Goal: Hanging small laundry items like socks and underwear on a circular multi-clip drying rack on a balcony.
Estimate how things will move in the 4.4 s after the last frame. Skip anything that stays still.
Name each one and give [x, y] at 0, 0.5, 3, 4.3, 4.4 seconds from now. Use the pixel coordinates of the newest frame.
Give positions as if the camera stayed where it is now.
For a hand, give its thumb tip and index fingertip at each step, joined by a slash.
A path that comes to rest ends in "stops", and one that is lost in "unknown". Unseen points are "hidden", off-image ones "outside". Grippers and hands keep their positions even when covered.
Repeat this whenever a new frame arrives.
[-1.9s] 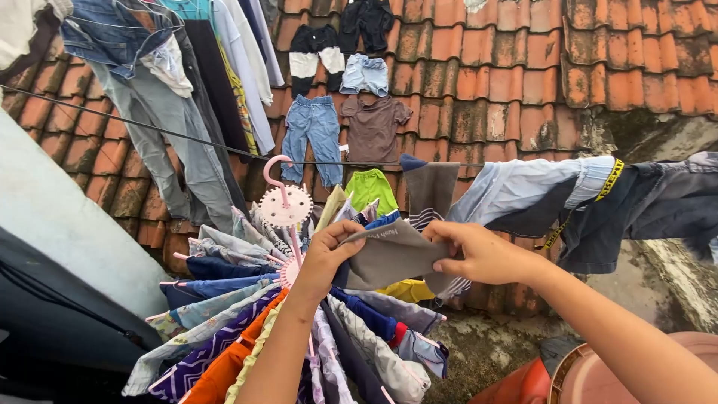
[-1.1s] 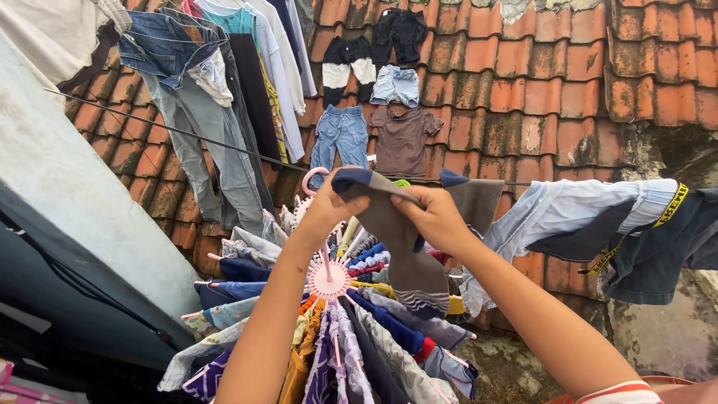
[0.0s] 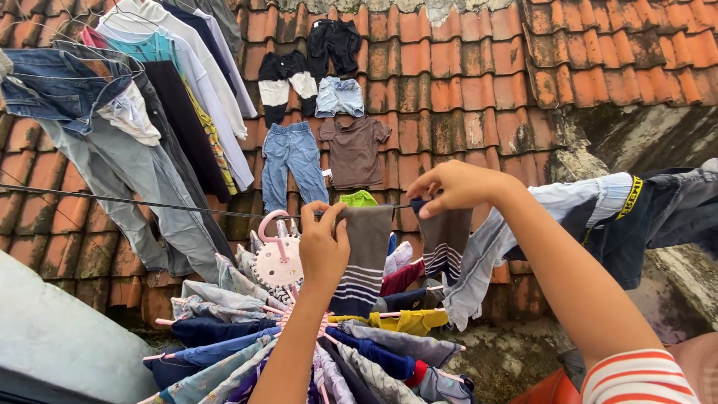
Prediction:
brown striped sock with navy heel: [363, 249] [386, 238] [384, 243] stops
white and pink sock: hidden hidden outside [347, 245] [328, 223]
left hand: [339, 221]/[344, 208] [362, 209]/[376, 204] [424, 290]/[421, 277] [318, 287]/[300, 278] [310, 271]/[291, 262]
right hand: [422, 217]/[411, 199] [459, 195]/[458, 198] outside [374, 188]/[373, 160] [348, 160]/[355, 129]

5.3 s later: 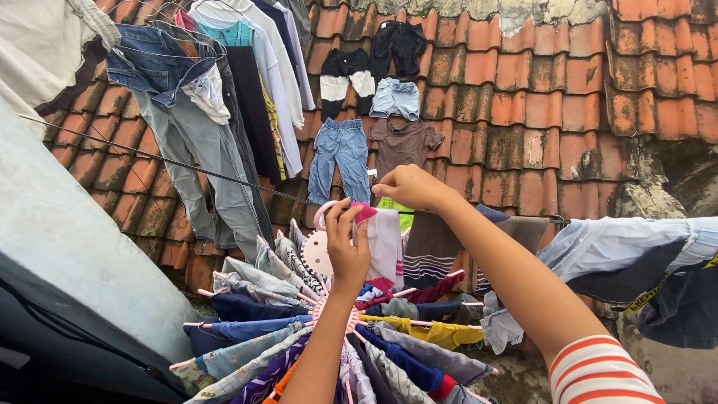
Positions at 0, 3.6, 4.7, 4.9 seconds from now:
small black sock: hidden outside [491, 385] [448, 388]
left hand: [364, 220]/[362, 208] [477, 336]/[470, 326] [509, 397]/[492, 367] outside/[445, 369]
right hand: [377, 191]/[378, 196] outside [564, 373]/[537, 374] [510, 354]/[497, 363]

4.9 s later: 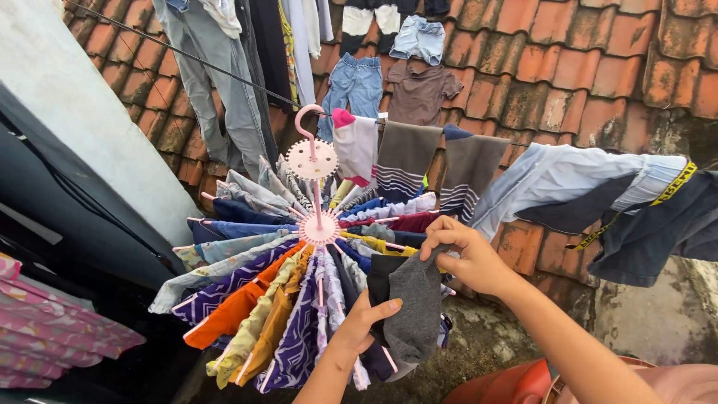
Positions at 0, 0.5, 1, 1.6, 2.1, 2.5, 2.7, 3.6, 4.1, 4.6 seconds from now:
small gray sock: [415, 309] [340, 307] [366, 311] [475, 346] [498, 320] [465, 284] [443, 266] [425, 277] [415, 269] [440, 276]
small black sock: [384, 281] [324, 275] [333, 288] [374, 256] [440, 251] [396, 252] [381, 248] [416, 264] [402, 270] [413, 271]
left hand: [401, 296]/[392, 275] [339, 289]/[322, 284] [346, 299]/[345, 300] [376, 259]/[379, 258] [424, 264]/[430, 260] [383, 250]/[391, 247] [369, 249]/[377, 243] [403, 268]/[421, 255] [393, 266]/[411, 263] [398, 266]/[416, 262]
right hand: [440, 258]/[424, 260] [357, 287]/[349, 286] [385, 307]/[388, 293] [500, 354]/[512, 350] [513, 324]/[524, 318] [473, 276]/[479, 268] [452, 268]/[455, 260] [420, 278]/[426, 264] [418, 285]/[422, 272] [464, 300]/[460, 296]

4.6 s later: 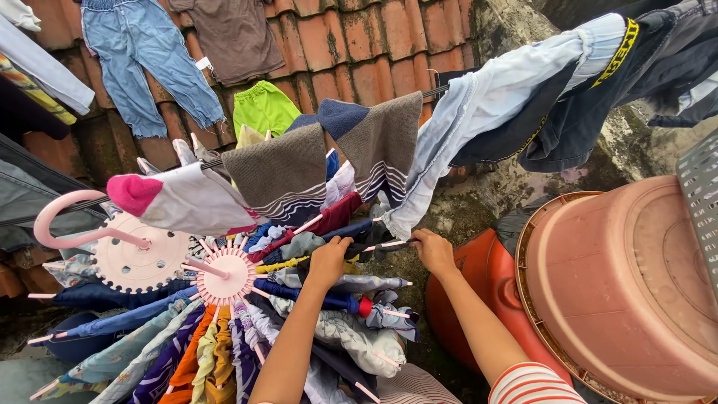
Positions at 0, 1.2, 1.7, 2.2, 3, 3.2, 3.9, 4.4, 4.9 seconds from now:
small black sock: [353, 249] [360, 282] [405, 270] [439, 280] [358, 274] [362, 275] [375, 277] [370, 277] [394, 278]
left hand: [337, 254]/[351, 238] [341, 267]/[348, 258] [387, 277]/[372, 227] [376, 280]/[386, 273] [327, 272]/[339, 257] [330, 273]/[349, 258] [354, 273]/[372, 260] [349, 272]/[369, 260] [352, 275]/[359, 259]
right hand: [414, 242]/[409, 241] [378, 287]/[372, 289] [407, 266]/[408, 269] [448, 274]/[444, 269] [365, 272]/[374, 252] [373, 268]/[376, 247] [375, 290]/[386, 252] [372, 276]/[372, 265] [411, 273]/[406, 268]

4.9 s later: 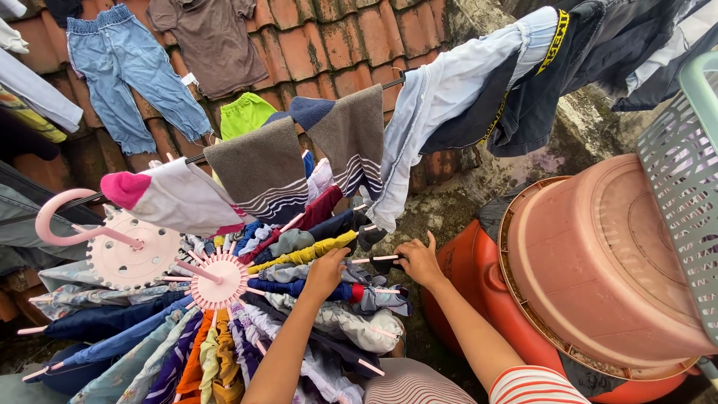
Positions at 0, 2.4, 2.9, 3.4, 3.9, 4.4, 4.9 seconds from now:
small gray sock: hidden outside outside outside [508, 284] [319, 351] outside
small black sock: hidden outside outside outside [607, 330] [356, 397] hidden
right hand: [400, 258]/[395, 254] outside outside outside [518, 271]/[533, 276] [318, 352]/[308, 348] [314, 385]/[304, 372]

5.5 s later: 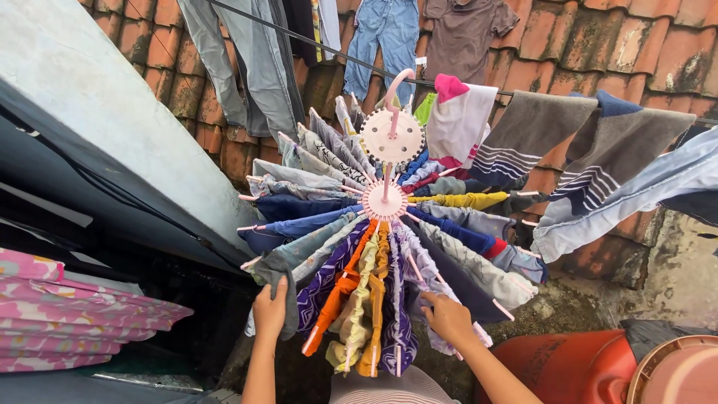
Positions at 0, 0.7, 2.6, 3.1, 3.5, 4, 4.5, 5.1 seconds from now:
small gray sock: [276, 286] [235, 282] [343, 225] [343, 225] [343, 225] [343, 225] [349, 229] [310, 249]
left hand: [282, 280]/[282, 289] [237, 280]/[199, 281] unknown
right hand: [423, 308]/[421, 296] [447, 291]/[447, 278] unknown

